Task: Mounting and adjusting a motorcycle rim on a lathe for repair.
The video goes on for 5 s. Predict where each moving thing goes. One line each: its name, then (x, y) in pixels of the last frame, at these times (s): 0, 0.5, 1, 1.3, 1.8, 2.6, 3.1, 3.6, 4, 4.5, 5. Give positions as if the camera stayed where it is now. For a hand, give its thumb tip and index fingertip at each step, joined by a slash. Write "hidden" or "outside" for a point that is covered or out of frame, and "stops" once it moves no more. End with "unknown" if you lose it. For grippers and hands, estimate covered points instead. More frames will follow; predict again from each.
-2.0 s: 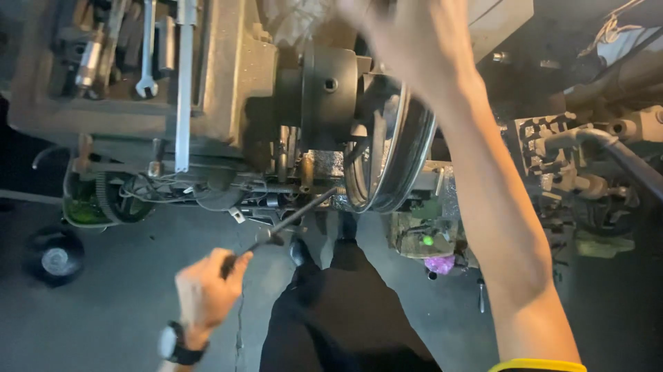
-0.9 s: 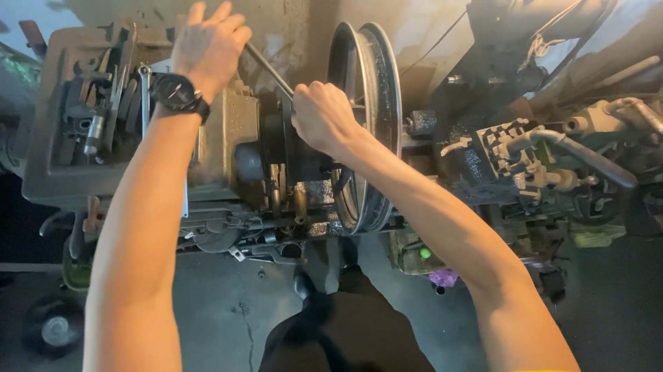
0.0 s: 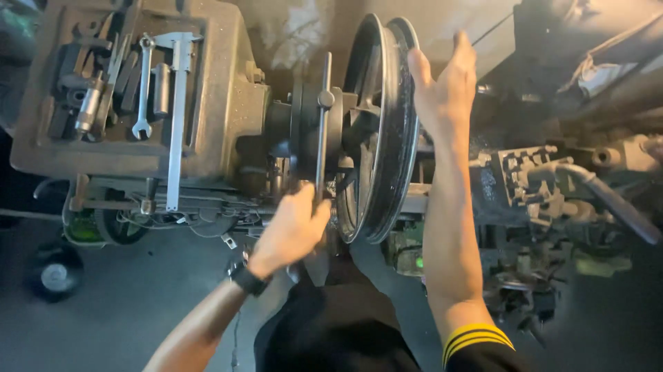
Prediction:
motorcycle wheel rim: (379, 129) (391, 132) (396, 134) (390, 127) (398, 129) (386, 124) (390, 126) (391, 127) (382, 130) (411, 121) (411, 121)
T-handle chuck key: (323, 129) (331, 129) (324, 144) (306, 92) (295, 76) (324, 123) (292, 121) (301, 136) stops
silver combination wrench: (144, 88) (144, 88) (144, 88) (144, 88) (144, 88) (144, 88) (144, 88) (144, 88) (155, 68) (154, 80) (462, 200)
left hand: (319, 205)/(313, 200) (350, 102)/(336, 79) (347, 118)/(338, 89) (334, 79)/(316, 73) (328, 108)/(339, 92) (314, 160)/(301, 157) (339, 88)/(323, 84) (330, 112)/(328, 92) (201, 102)/(179, 93) (165, 138)/(158, 149) (456, 255)/(468, 224)
right hand: (394, 61)/(426, 31) (419, 60)/(421, 65) (420, 92)/(417, 98) (415, 53)/(415, 70) (422, 51)/(420, 67) (409, 56)/(404, 72) (415, 73)/(408, 82) (418, 81)/(417, 77) (412, 76)/(426, 55) (474, 101)/(491, 83) (448, 208)/(442, 194)

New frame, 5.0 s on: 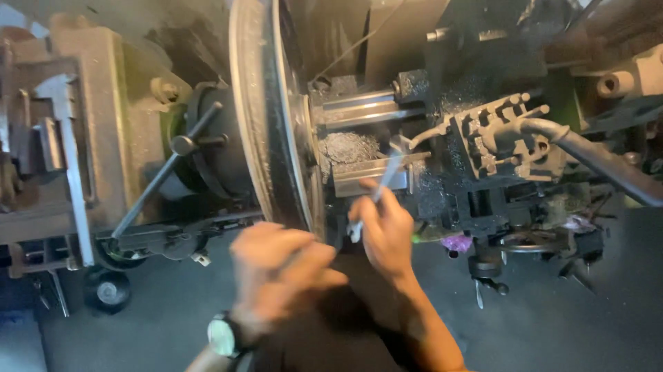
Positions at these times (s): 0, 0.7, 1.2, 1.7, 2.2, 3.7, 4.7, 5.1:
motorcycle wheel rim: (278, 114) (278, 114) (278, 114) (278, 114) (278, 114) (293, 119) (309, 128) (309, 128)
T-handle chuck key: (168, 168) (162, 162) (160, 155) (149, 157) (65, 188) (160, 107) (197, 145) (210, 172)
silver combination wrench: (379, 188) (323, 154) (324, 150) (343, 144) (156, 224) outside stops
left hand: (333, 276)/(326, 247) (202, 121)/(188, 130) (201, 116)/(190, 125) (188, 127)/(175, 116) (159, 241)/(132, 182) (202, 71)/(185, 69) (156, 230)/(142, 173) (233, 235)/(250, 219)
right hand: (363, 202)/(358, 184) (323, 172)/(327, 169) (326, 181)/(333, 172) (335, 159)/(337, 155) (230, 239)/(223, 232) (300, 171)/(306, 182) (208, 107)/(207, 112) (198, 133)/(204, 138)

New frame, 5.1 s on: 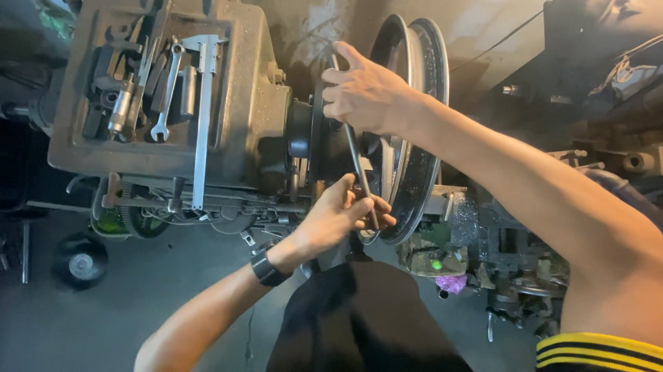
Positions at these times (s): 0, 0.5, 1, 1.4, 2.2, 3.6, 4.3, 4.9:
motorcycle wheel rim: (404, 134) (404, 134) (404, 134) (404, 134) (406, 137) (419, 117) stops
T-handle chuck key: (352, 143) (305, 86) (320, 60) (376, 78) (533, 248) hidden hidden hidden
left hand: (368, 199)/(369, 191) (271, 50)/(267, 48) (300, 42)/(288, 28) (340, 72)/(319, 57) (397, 105)/(389, 113) (323, 244)/(320, 243) (329, 216)/(324, 215) (313, 242)/(312, 234)
right hand: (343, 109)/(346, 114) (317, 113)/(339, 101) (352, 98)/(367, 87) (405, 108)/(410, 87) (539, 251)/(543, 248) (346, 294)/(337, 265) (416, 245)/(415, 233) (389, 147)/(388, 141)

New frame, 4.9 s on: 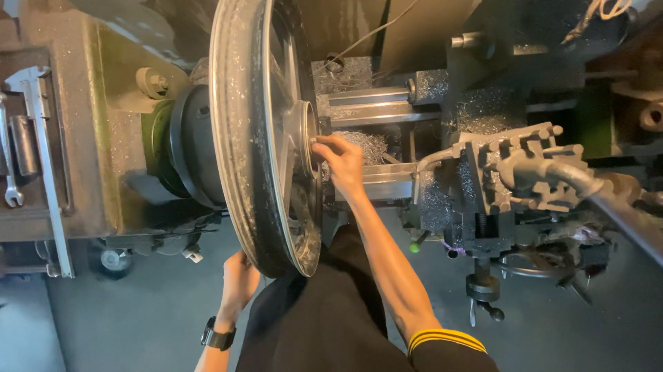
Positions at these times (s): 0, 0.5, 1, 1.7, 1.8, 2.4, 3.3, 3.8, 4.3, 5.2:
motorcycle wheel rim: (267, 134) (282, 141) (290, 132) (273, 185) (273, 185) (280, 160) (275, 143) (285, 131) (293, 134) (295, 146)
silver combination wrench: (6, 150) (6, 150) outside (422, 323) hidden hidden (334, 177) (378, 199) (387, 245) (377, 259)
round black lathe chuck: (199, 145) (199, 145) (199, 145) (199, 145) (199, 145) (199, 145) (199, 145) (199, 145) (236, 162) (210, 167)
left hand: (261, 258)/(262, 248) (192, 264)/(192, 252) (8, 194)/outside (323, 349)/(319, 332) (315, 337)/(286, 307) (225, 51)/(220, 52) (228, 40)/(225, 51) (298, 256)/(296, 242) (196, 20)/(210, 42) (205, 203)/(198, 181)
right hand: (316, 147)/(316, 138) (322, 147)/(320, 140) (345, 172)/(347, 160) (402, 327)/(379, 318) (385, 252)/(373, 243) (329, 146)/(324, 146) (346, 183)/(338, 190) (375, 215)/(369, 222) (383, 267)/(375, 270) (374, 284)/(368, 286)

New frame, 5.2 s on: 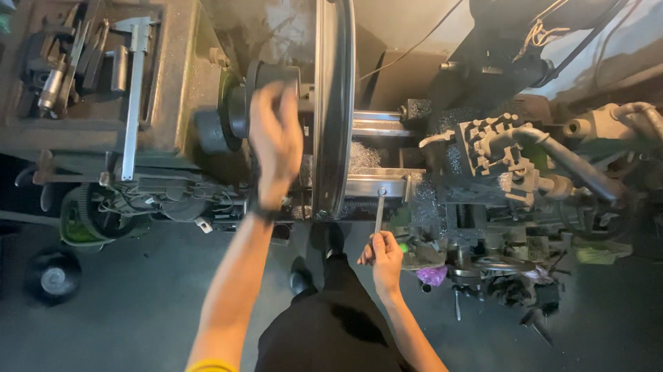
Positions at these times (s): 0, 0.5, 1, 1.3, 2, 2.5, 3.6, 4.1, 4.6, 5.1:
silver combination wrench: (379, 217) (386, 228) (386, 235) (386, 238) (391, 246) (380, 251) (375, 249) (320, 246) (58, 41) (123, 65)
left hand: (289, 98)/(283, 90) (324, 88)/(323, 102) (293, 192)/(292, 181) (311, 35)/(304, 43) (296, 257)/(291, 248) (287, 185)/(290, 180) (296, 227)/(288, 215) (325, 247)/(340, 245) (86, 68)/(83, 69) (125, 67)/(103, 59)
right hand: (378, 235)/(371, 240) (384, 246)/(376, 250) (383, 252)/(377, 256) (383, 257)/(377, 261) (389, 263)/(381, 265) (378, 268)/(373, 270) (372, 261)/(367, 257) (325, 262)/(323, 257) (333, 245)/(330, 239) (366, 225)/(362, 219)

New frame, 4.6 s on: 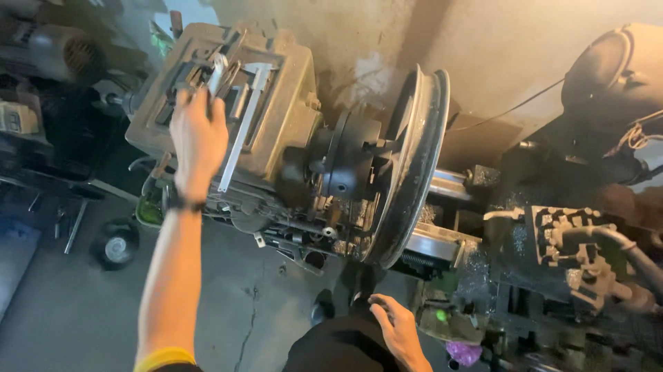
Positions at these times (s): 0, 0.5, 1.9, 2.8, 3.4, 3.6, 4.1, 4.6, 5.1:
motorcycle wheel rim: (409, 165) (409, 165) (351, 181) (384, 164) (402, 165) (406, 163) (412, 159) stops
silver combination wrench: (211, 88) (242, 103) hidden (235, 99) stops
hollow brass cylinder: (333, 218) hidden hidden (404, 324) (411, 326) (412, 329) (474, 313) (425, 124) (551, 104)
round black lathe chuck: (352, 157) (352, 157) (284, 168) (301, 145) (347, 147) (360, 143) (354, 152) stops
left hand: (218, 105)/(214, 104) (240, 101)/(225, 92) (318, 176)/(325, 163) (316, 275)/(318, 264) (401, 171)/(387, 186) (404, 162)/(392, 180) (310, 208)/(327, 212) (356, 200)/(338, 185) (336, 193)/(334, 192)
right hand: (374, 307)/(372, 298) (413, 296)/(410, 287) (326, 283)/(324, 273) (415, 319)/(418, 310) (419, 317)/(421, 312) (416, 316)/(422, 314) (463, 290)/(471, 282) (371, 81)/(391, 70) (352, 104)/(359, 102)

